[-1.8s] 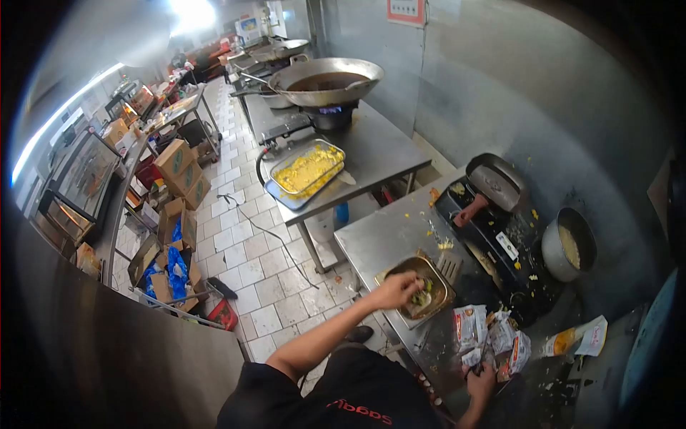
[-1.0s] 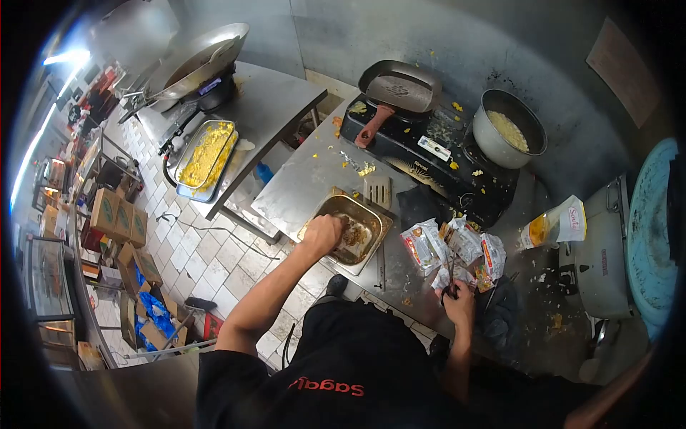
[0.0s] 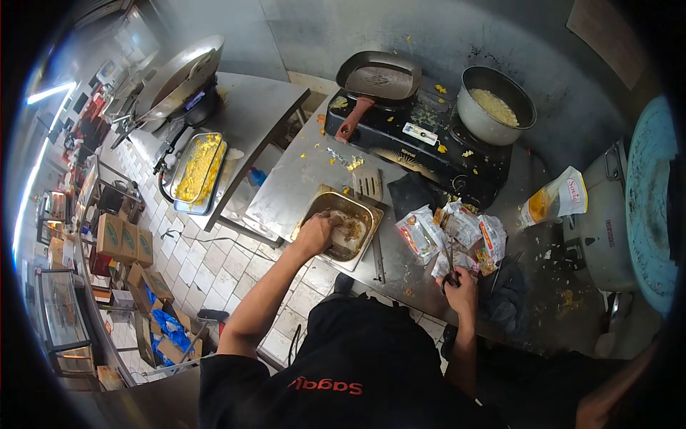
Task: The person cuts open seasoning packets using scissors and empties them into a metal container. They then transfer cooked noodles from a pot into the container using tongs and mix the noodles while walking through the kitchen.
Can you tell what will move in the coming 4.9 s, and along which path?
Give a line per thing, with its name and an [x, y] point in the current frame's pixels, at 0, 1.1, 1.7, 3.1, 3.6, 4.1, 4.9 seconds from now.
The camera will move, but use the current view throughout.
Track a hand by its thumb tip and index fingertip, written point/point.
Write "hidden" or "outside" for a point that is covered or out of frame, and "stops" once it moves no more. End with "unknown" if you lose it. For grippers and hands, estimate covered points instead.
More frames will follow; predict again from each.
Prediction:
black-handled scissors: [451, 269] [464, 274] [474, 279] [489, 304] [490, 319] [492, 346] [493, 321]
silver seasoning sachet: [333, 221] [335, 228] [338, 222] [324, 228] [454, 227] hidden hidden
white noodle wrapper: [492, 238] [492, 238] [492, 238] [492, 238] [492, 238] [501, 231] [510, 218]
left hand: [338, 227]/[342, 218] [329, 230]/[336, 223] [338, 221]/[335, 220] [326, 217]/[321, 216] [447, 241]/[443, 232] [495, 242]/[510, 243] [468, 266]/[468, 255]
right hand: [440, 281]/[457, 269] [451, 283]/[467, 272] [459, 284]/[477, 276] [474, 310]/[491, 306] [477, 321]/[491, 319] [482, 346]/[496, 345] [482, 324]/[494, 321]

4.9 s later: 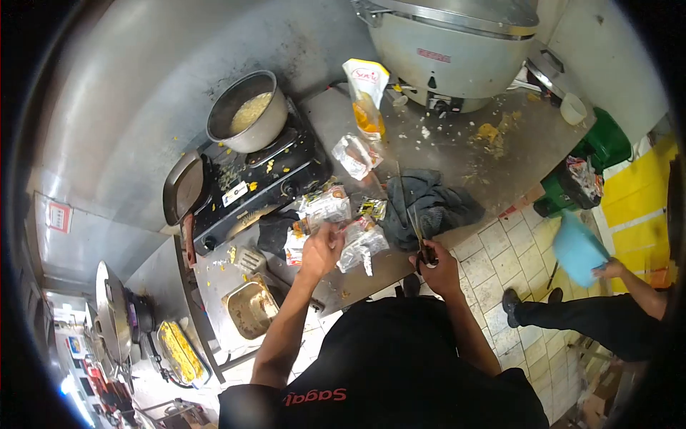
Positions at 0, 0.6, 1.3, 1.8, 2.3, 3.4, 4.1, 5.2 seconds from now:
black-handled scissors: [422, 245] [396, 240] [373, 241] [334, 250] [319, 252] hidden hidden [324, 296]
white noodle wrapper: [298, 246] [308, 246] [308, 254] [306, 281] stops
silver seasoning sachet: hidden hidden hidden [278, 255] [311, 263] [305, 301] [306, 306] [294, 269]
left hand: [346, 239]/[337, 232] [316, 250]/[302, 247] [294, 247]/[289, 247] [290, 260]/[279, 249] [294, 260]/[293, 249] [293, 301]/[298, 286] [292, 309]/[288, 302] [300, 280]/[298, 272]
right hand: [413, 259]/[425, 243] [391, 253]/[401, 236] [371, 256]/[378, 234] [332, 268]/[337, 238] [318, 262]/[324, 241] [355, 255]/[361, 236] [314, 285]/[308, 254] [329, 314]/[334, 282]

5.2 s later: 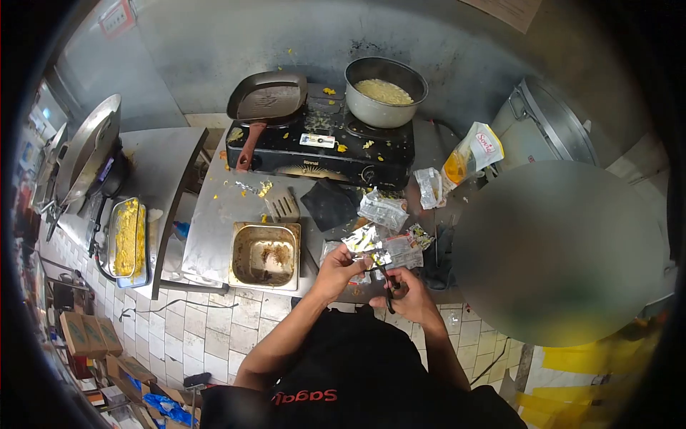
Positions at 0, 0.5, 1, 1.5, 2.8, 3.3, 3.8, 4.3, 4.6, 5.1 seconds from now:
black-handled scissors: [387, 284] [389, 282] [401, 275] [396, 261] [402, 261] [402, 261] [402, 261] [402, 261] [402, 261] hidden
white noodle wrapper: [338, 257] [338, 257] [338, 257] [338, 257] [338, 257] [338, 257] [338, 257] [338, 257] [350, 257] [354, 249]
silver seasoning sachet: [367, 246] [372, 257] [366, 272] [257, 259] [259, 253] [259, 251] [269, 252] [364, 207] [388, 220] [388, 220]
left hand: [367, 259]/[367, 250] [376, 269]/[378, 260] [367, 279]/[369, 270] [250, 267]/[255, 251] [249, 257]/[250, 250] [250, 259]/[254, 252] [251, 252]/[255, 246] [348, 214]/[340, 206] [350, 267]/[348, 263] [354, 257]/[338, 240]
right hand: [372, 302]/[387, 276] [375, 301]/[390, 286] [384, 281]/[398, 269] [390, 253]/[400, 238] [266, 261]/[262, 257] [269, 260]/[270, 259] [293, 246]/[292, 238] [367, 274]/[367, 269] [355, 264]/[359, 257] [374, 250]/[375, 251]

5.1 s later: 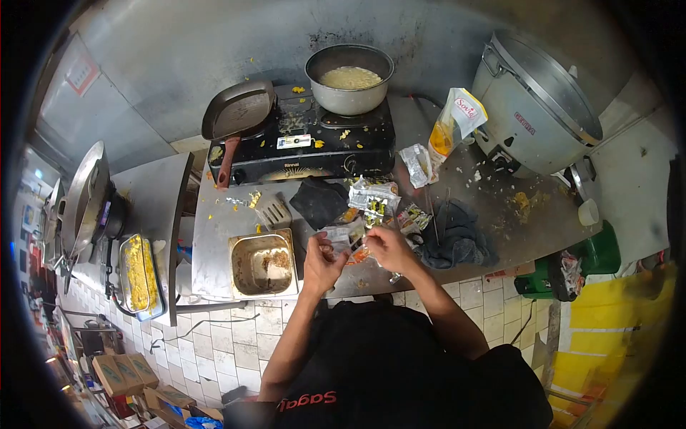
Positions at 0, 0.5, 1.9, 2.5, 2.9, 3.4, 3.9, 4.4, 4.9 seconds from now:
black-handled scissors: hidden hidden [400, 234] [394, 268] [373, 266] stops
clear oil and sauce sachet: [364, 239] [365, 246] [344, 253] [342, 248] [342, 249] [341, 249] [345, 248] [352, 252] [354, 254]
left hand: [346, 252]/[328, 237] [356, 252]/[351, 238] [335, 246]/[338, 244] [331, 240]/[330, 239] [341, 246]/[336, 241] [338, 245]/[335, 242] [340, 245]/[340, 243] [347, 249]/[347, 247] [351, 253]/[353, 247]
right hand: [365, 241]/[367, 242] [376, 256]/[376, 249] [402, 248]/[413, 228] [391, 281]/[392, 253] [376, 297]/[380, 263] [375, 297]/[380, 263] [376, 296]/[380, 263] [378, 289]/[383, 261] [377, 288]/[385, 257]

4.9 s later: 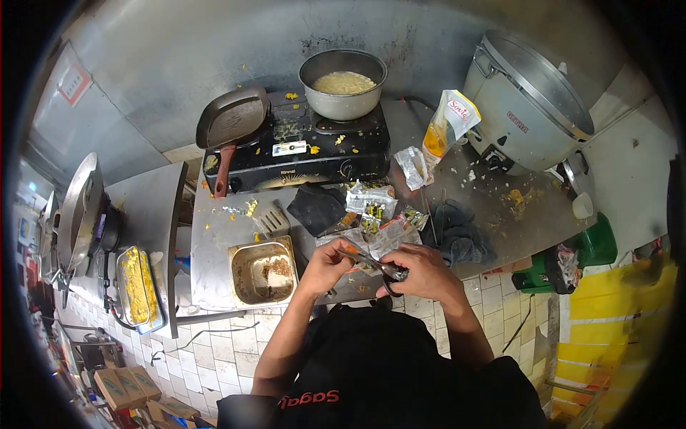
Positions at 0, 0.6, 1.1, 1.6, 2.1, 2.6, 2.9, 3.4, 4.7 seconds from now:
black-handled scissors: [376, 265] [378, 262] [420, 237] [410, 243] [410, 252] stops
clear oil and sauce sachet: [356, 258] [358, 254] [348, 253] [265, 274] [258, 281] [253, 281] [254, 283] [246, 272] [259, 277]
left hand: [352, 257]/[354, 251] [357, 259]/[362, 251] [344, 256]/[346, 251] [256, 272]/[258, 267] [248, 281]/[247, 277] [247, 288]/[251, 285] [245, 287]/[252, 283] [249, 283]/[252, 278] [256, 289]/[260, 286]
right hand: [381, 291]/[387, 261] [380, 292]/[393, 242] [405, 260]/[419, 214] [413, 259]/[410, 249] [273, 285]/[276, 285] [256, 285]/[259, 289] [256, 288]/[263, 288] [248, 290]/[246, 278] [258, 280]/[264, 283]

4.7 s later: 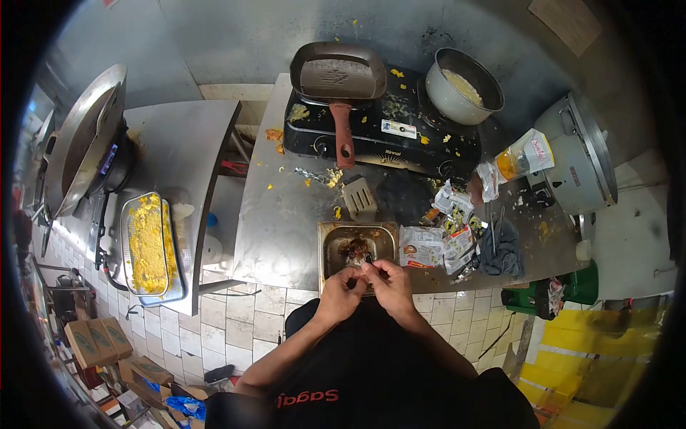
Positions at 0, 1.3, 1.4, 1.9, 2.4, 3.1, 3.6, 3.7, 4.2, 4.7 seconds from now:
white noodle wrapper: [453, 201] [453, 201] [453, 201] [453, 201] [463, 210] [449, 224] [472, 206] stops
clear oil and sauce sachet: [364, 264] [419, 247] [449, 221] [463, 192] hidden hidden hidden hidden hidden hidden
silver seasoning sachet: hidden hidden hidden hidden hidden hidden [508, 217] [501, 233] [471, 278] [464, 302]
left hand: [364, 279]/[364, 274] [322, 251]/[315, 251] [320, 249]/[308, 247] [471, 234]/[462, 226] [486, 217]/[474, 208] [476, 232]/[479, 218] [500, 214]/[494, 202] [500, 233]/[493, 225] [474, 259]/[462, 263] [468, 281]/[458, 287]
right hand: [364, 268]/[365, 271] [426, 245]/[420, 241] [455, 232]/[452, 226] [468, 205]/[468, 201] [509, 221]/[509, 214] [498, 238]/[494, 231] [513, 225]/[512, 224] [506, 236]/[504, 233] [484, 262]/[490, 250] [482, 260]/[482, 238]

